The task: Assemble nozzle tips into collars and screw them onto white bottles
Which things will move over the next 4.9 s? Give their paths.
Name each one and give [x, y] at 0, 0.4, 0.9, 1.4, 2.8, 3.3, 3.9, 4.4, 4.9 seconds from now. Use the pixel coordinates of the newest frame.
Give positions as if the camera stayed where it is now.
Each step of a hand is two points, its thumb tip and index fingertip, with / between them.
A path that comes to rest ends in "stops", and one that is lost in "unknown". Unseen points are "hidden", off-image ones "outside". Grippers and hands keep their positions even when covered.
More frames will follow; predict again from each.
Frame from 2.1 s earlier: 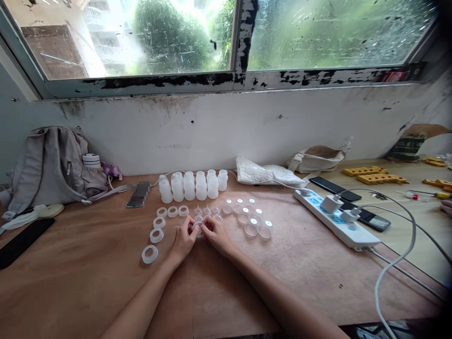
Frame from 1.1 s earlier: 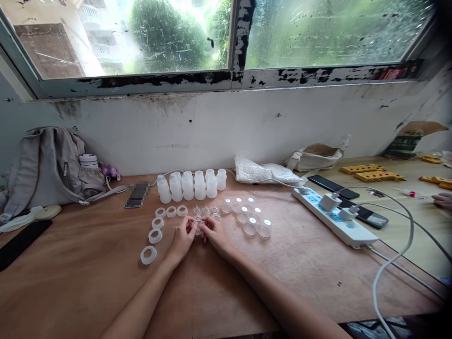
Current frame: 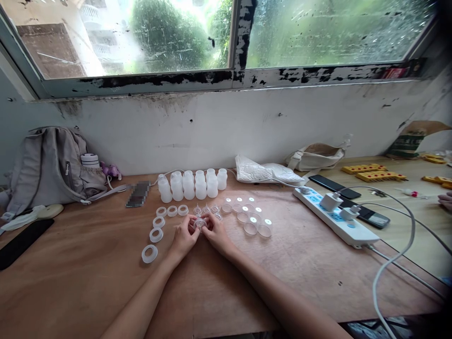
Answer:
white collar with clear nozzle tip: [200, 223] [200, 223] [199, 225] [198, 222] [192, 225] [182, 219] [182, 217] [184, 227] [183, 224]
white plastic bottle: [177, 179] [177, 179] [177, 179] [177, 179] [177, 179] [177, 177] [176, 156] [201, 222] [212, 227]
left hand: [199, 227]/[198, 221] [198, 227]/[197, 223] [198, 224]/[197, 224] [197, 224]/[195, 219] [192, 222]/[195, 221] [180, 212]/[184, 211] [178, 211]/[183, 212] [187, 218]/[185, 220] [183, 213]/[187, 218]
right hand: [204, 227]/[200, 220] [203, 227]/[199, 221] [203, 223]/[200, 223] [200, 225]/[198, 214] [197, 220]/[201, 224] [179, 159]/[177, 160] [182, 146]/[182, 148] [214, 207]/[213, 209] [216, 209]/[215, 210]

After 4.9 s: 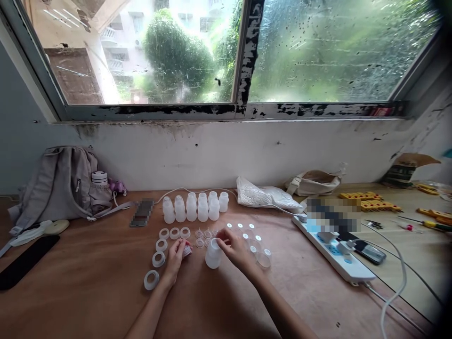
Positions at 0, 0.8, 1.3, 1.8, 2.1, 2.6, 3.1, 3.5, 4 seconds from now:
white collar with clear nozzle tip: [186, 250] [193, 239] [195, 242] [198, 243] [197, 244] [200, 239] [196, 247] [194, 251] [193, 251]
white plastic bottle: [213, 254] [210, 248] [210, 251] [211, 254] [209, 257] [212, 251] [206, 259] [209, 271] [208, 276]
left hand: [186, 240]/[190, 244] [188, 232]/[193, 231] [191, 237]/[194, 234] [193, 237]/[194, 230] [192, 237]/[190, 232] [198, 240]/[196, 230] [199, 242]/[198, 236] [200, 249]/[201, 242] [201, 252]/[200, 243]
right hand: [218, 239]/[217, 240] [212, 256]/[212, 242] [213, 256]/[210, 241] [211, 253]/[211, 250] [208, 253]/[209, 251] [212, 254]/[212, 242] [205, 267]/[205, 251] [210, 258]/[201, 263] [209, 258]/[198, 274]

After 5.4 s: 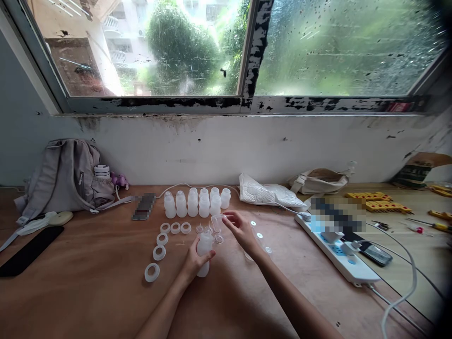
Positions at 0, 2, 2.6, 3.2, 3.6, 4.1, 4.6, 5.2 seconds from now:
white collar with clear nozzle tip: [206, 238] [209, 237] [219, 247] [216, 253] [214, 258] [211, 265] [205, 256] [193, 197]
white plastic bottle: [204, 257] [207, 248] [217, 259] [220, 268] [216, 268] [210, 273] [205, 269] [200, 215]
clear dome cap: [217, 223] [209, 233] [219, 242] [220, 256] [217, 257] [215, 263] [206, 254] [191, 193]
left hand: [215, 251]/[211, 240] [215, 254]/[206, 236] [218, 267]/[216, 247] [226, 273]/[221, 255] [224, 271]/[216, 254] [220, 282]/[209, 260] [215, 286]/[203, 256] [199, 195]/[196, 189]
right hand: [225, 219]/[223, 214] [210, 229]/[206, 227] [218, 238]/[219, 247] [223, 249]/[215, 253] [212, 241]/[207, 248] [211, 239]/[197, 246] [218, 232]/[206, 230] [226, 235]/[220, 234]

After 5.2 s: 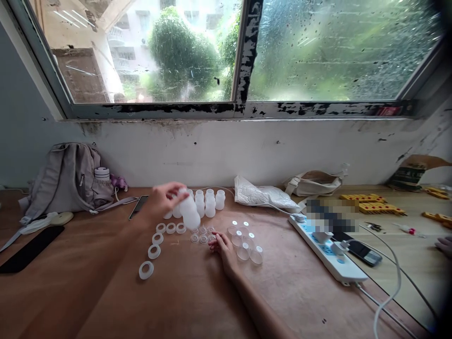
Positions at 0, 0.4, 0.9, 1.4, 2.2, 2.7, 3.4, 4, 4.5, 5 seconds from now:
white collar with clear nozzle tip: [184, 197] [176, 169] hidden hidden [177, 191] stops
white plastic bottle: [189, 213] [179, 178] [178, 195] stops
clear dome cap: [182, 192] [175, 164] hidden hidden [177, 187] stops
white ring collar: [181, 228] [181, 228] [181, 228] [181, 228] [185, 228] [200, 242] [199, 246] [205, 243] stops
left hand: [188, 194]/[187, 189] [178, 164]/[176, 161] [180, 185]/[179, 183] [184, 179]/[185, 176] [189, 229]/[188, 220] [206, 249]/[202, 238] [205, 251]/[201, 239] [204, 248]/[205, 237] [200, 250]/[205, 242] [200, 248]/[206, 240]
right hand: [217, 234]/[213, 234] [216, 234]/[212, 234] [216, 234]/[212, 233] [216, 233]/[212, 232] [214, 239]/[213, 236] [210, 248]/[206, 238] [211, 246]/[207, 241] [206, 243]/[205, 240] [206, 248]/[205, 244] [207, 245]/[206, 246]

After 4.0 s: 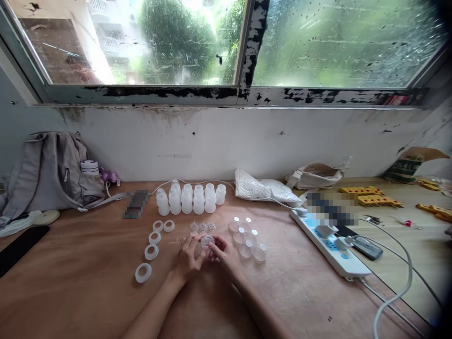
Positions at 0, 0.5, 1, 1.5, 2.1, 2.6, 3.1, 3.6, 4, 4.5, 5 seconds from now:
left hand: [205, 248]/[206, 236] [201, 250]/[206, 242] [201, 248]/[207, 240] [201, 242]/[205, 239] [203, 245]/[204, 247] [203, 244]/[205, 240] [202, 243]/[203, 245] [202, 244]/[202, 246] [202, 245]/[203, 245] stops

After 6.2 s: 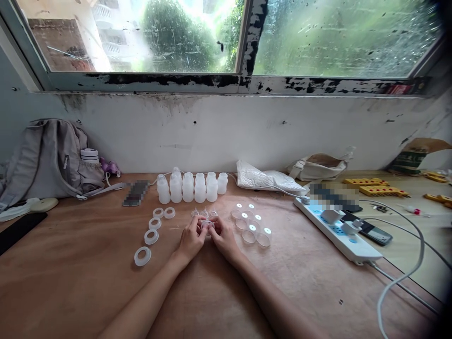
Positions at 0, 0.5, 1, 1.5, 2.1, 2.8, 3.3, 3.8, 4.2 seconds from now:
white ring collar: [206, 227] [203, 227] [202, 228] [206, 225] [211, 220] [213, 219] [213, 219] [211, 223] [210, 226]
clear nozzle tip: [206, 224] [204, 223] [200, 226] [208, 223] [213, 218] [216, 218] [217, 217] [216, 220] [215, 222]
white plastic bottle: [200, 191] [200, 191] [200, 191] [200, 191] [200, 191] [189, 231] [195, 234] [195, 236] [195, 238]
left hand: [206, 226]/[207, 221] [199, 225]/[203, 222] [207, 230]/[205, 223] [203, 222]/[201, 216] [203, 188]/[202, 187] [189, 224]/[191, 219] [201, 240]/[198, 223] [198, 239]/[200, 225] [198, 240]/[201, 227]
right hand: [210, 225]/[208, 225] [210, 220]/[207, 214] [208, 226]/[209, 229] [214, 219]/[214, 225] [219, 214]/[219, 221] [221, 214]/[220, 219] [224, 214]/[220, 216] [221, 217]/[217, 216] [217, 218]/[218, 224]

